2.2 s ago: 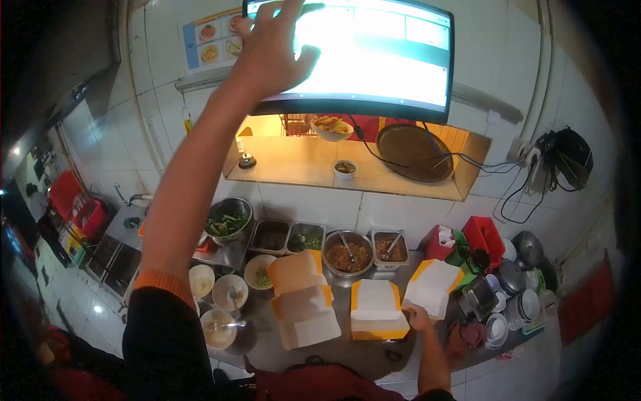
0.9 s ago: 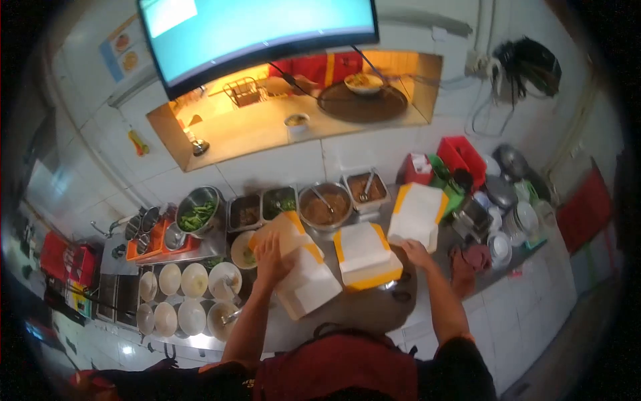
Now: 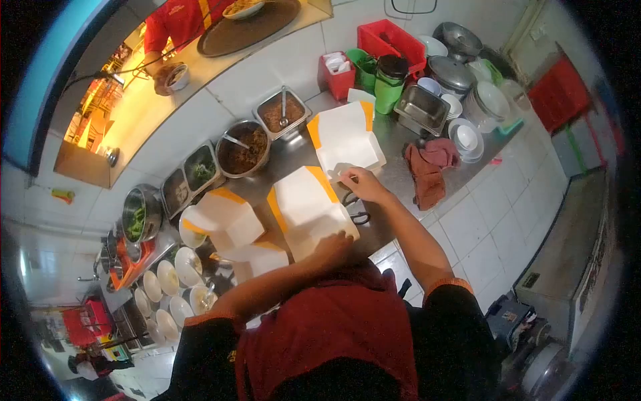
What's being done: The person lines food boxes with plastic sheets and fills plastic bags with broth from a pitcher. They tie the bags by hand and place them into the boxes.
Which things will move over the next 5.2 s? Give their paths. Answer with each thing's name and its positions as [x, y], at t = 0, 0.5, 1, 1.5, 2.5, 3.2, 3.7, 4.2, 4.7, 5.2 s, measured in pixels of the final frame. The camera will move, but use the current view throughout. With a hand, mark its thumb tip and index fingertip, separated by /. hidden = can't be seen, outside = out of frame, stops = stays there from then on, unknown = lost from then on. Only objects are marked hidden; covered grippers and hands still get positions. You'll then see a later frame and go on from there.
white and yellow food box: [311, 211] [309, 209] [304, 179] [303, 186] stops
white and yellow food box: [346, 138] [293, 152] [265, 141] stops
clear plastic sheet: hidden hidden [334, 60] [336, 62] [338, 64] [328, 54] [329, 76] [301, 220] [352, 239] [395, 188]
left hand: [349, 250]/[345, 240] [345, 230]/[350, 217] [342, 211]/[341, 195] [335, 137]/[333, 128] [334, 60]/[336, 67] [319, 39]/[320, 41] [290, 55]/[290, 53] [258, 160]/[277, 161] [336, 170]/[356, 162] [375, 137]/[385, 133]
right hand: [342, 175]/[344, 176] [320, 172]/[315, 162] [342, 62]/[340, 61] [341, 58]/[341, 58] [346, 58]/[344, 56] [342, 65]/[341, 64] [343, 61]/[326, 52] [306, 215]/[300, 205] [334, 216]/[341, 171] [385, 157]/[383, 126]

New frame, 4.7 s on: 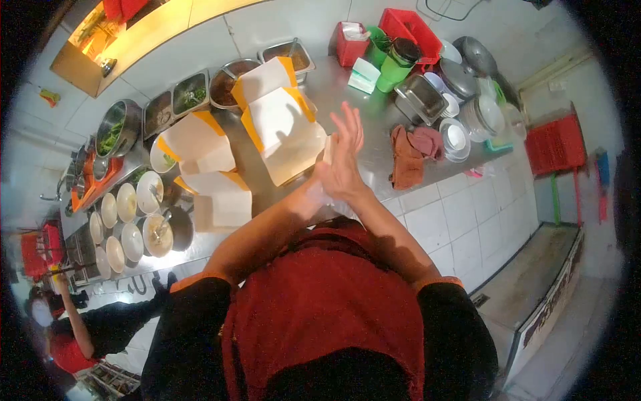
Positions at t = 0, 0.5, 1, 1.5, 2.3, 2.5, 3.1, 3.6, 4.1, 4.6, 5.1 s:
clear plastic sheet: [325, 185] [386, 148] [378, 147] [363, 132] [351, 148] [328, 136] [296, 207] [214, 223] stops
left hand: [326, 119]/[348, 117] [372, 100]/[382, 101] [335, 106]/[351, 109] [341, 113]/[346, 129] [321, 123]/[323, 136] [313, 126]/[310, 140] [293, 198]/[302, 200] [195, 224]/[199, 214] [192, 211]/[194, 212] [194, 211]/[192, 205] [202, 208]/[193, 200]
right hand: [317, 150]/[336, 108] [378, 117]/[384, 92] [366, 111]/[364, 112] [354, 108]/[354, 111] [339, 124]/[337, 123] [352, 114]/[350, 114] [313, 177]/[294, 145] [237, 206]/[236, 211] [251, 198]/[256, 192] [221, 221]/[215, 208] [227, 231]/[218, 212]

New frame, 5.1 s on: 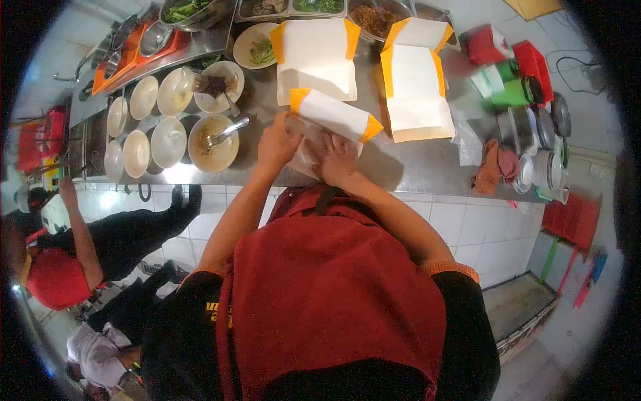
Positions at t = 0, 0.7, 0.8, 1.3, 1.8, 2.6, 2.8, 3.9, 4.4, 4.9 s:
white and yellow food box: [329, 128] [328, 129] [327, 132] [324, 131] [328, 132] [328, 133] [330, 132] [337, 141] stops
clear plastic sheet: [314, 148] [311, 148] [310, 149] [311, 149] [317, 151] [319, 153] [317, 152] [338, 148] stops
clear plastic sheet: [468, 142] [468, 142] [468, 142] [468, 142] [468, 142] [468, 142] [468, 142] [478, 139] [485, 129] [480, 143]
left hand: [299, 130]/[289, 116] [289, 135]/[279, 131] [287, 138]/[279, 135] [287, 135]/[280, 134] [314, 145]/[307, 139] [315, 133]/[301, 135] [302, 124]/[304, 121] [321, 108]/[306, 104] [480, 94]/[469, 92] [488, 87]/[485, 85]
right hand: [313, 165]/[309, 140] [316, 163]/[306, 148] [318, 164]/[308, 150] [323, 164]/[309, 155] [323, 164]/[313, 149] [324, 167]/[315, 149] [326, 168]/[317, 152] [479, 122]/[479, 119] [501, 126]/[497, 130] [491, 98]/[493, 93]

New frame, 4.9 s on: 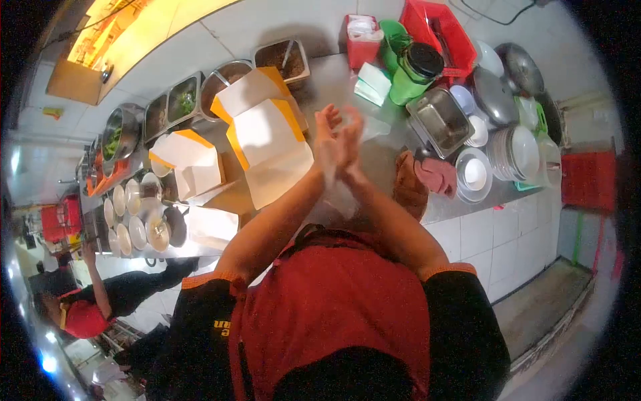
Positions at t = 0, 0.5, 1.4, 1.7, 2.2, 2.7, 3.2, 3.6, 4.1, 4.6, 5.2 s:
white and yellow food box: [270, 150] [270, 150] [270, 150] [270, 150] [270, 150] [270, 150] [270, 150] [270, 150] [269, 150] [273, 158] [267, 177]
clear plastic sheet: [337, 180] [332, 197] [292, 188] [271, 182] [278, 190] [292, 189] [280, 186] [263, 177] [264, 178] [264, 190] [271, 201]
left hand: [318, 110]/[334, 103] [325, 122]/[339, 119] [259, 129]/[275, 153] [250, 124]/[273, 156] [266, 111]/[282, 83] [267, 120]/[294, 98] [253, 147]/[259, 137] [229, 159]/[235, 161] [251, 183]/[248, 185] [254, 191]/[243, 190] [260, 205]/[259, 199]
right hand: [338, 117]/[345, 107] [299, 133]/[320, 109] [367, 131]/[373, 130] [269, 180]/[273, 135] [272, 148]/[288, 87] [270, 126]/[295, 99] [276, 136]/[287, 144] [320, 190]/[325, 188] [287, 176]/[284, 162] [291, 181]/[287, 172] [372, 120]/[379, 111]

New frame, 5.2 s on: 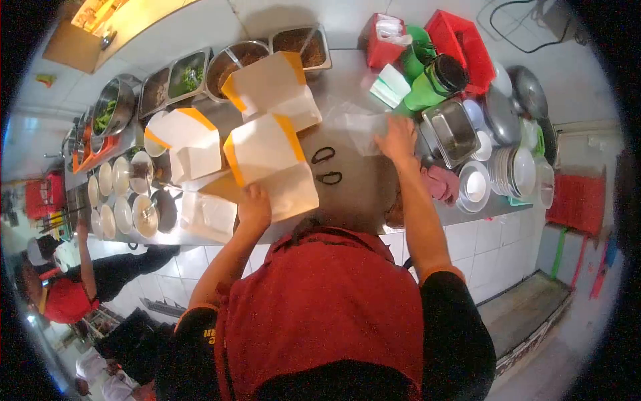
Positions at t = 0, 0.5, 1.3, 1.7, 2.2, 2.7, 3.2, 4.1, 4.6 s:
white and yellow food box: [271, 166] [274, 178] [274, 178] [274, 178] [274, 178] [274, 178] [274, 178] [274, 178] [277, 199]
clear plastic sheet: [285, 192] [285, 192] [285, 192] [285, 192] [285, 192] [285, 192] [285, 192] [285, 192] [286, 224]
clear plastic sheet: [359, 126] [350, 129] [296, 107] [286, 113] [277, 118] [272, 120] [280, 122] [286, 116] [278, 119]
clear plastic sheet: [366, 125] [366, 125] [366, 125] [366, 125] [366, 125] [366, 125] [366, 125] [380, 151] [334, 199]
left hand: [261, 196]/[260, 190] [328, 142]/[317, 104] [259, 97]/[258, 109] [252, 102]/[245, 109] [248, 122]/[237, 128] [255, 124]/[242, 133] [261, 133]/[261, 128] [272, 118]/[262, 108] [265, 170]/[240, 145]
right hand: [388, 122]/[396, 114] [348, 135]/[350, 123] [323, 85]/[333, 77] [308, 97]/[312, 97] [306, 101]/[313, 99] [290, 127]/[286, 110] [297, 125]/[285, 107] [391, 148]/[396, 139] [317, 219]/[320, 211]

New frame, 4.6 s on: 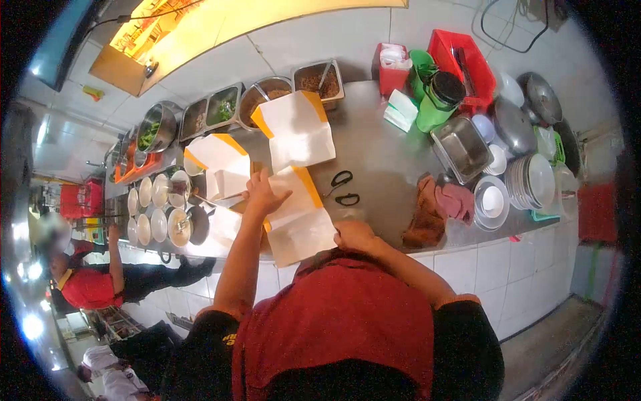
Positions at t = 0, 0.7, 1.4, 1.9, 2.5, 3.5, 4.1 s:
white and yellow food box: [216, 229] [231, 229] [290, 195] [305, 185] stops
white and yellow food box: [296, 216] [413, 156] [399, 159] stops
clear plastic sheet: [214, 233] [228, 232] [294, 208] [300, 206] [307, 202] stops
clear plastic sheet: [302, 238] [406, 180] [384, 181] stops
clear plastic sheet: [351, 219] [434, 215] [403, 208] [239, 216] [227, 188] [240, 180] [243, 180]
left hand: [288, 190]/[266, 168] [217, 241]/[216, 250] [306, 222]/[311, 228] [176, 213]/[200, 207] [196, 192]/[197, 182] [210, 176]/[204, 174] [213, 181]/[210, 174]
right hand: [334, 236]/[338, 230] [434, 199]/[435, 199] [371, 198]/[373, 193] [206, 203]/[204, 192] [214, 182]/[215, 181] [231, 181]/[236, 165] [247, 177]/[241, 158]

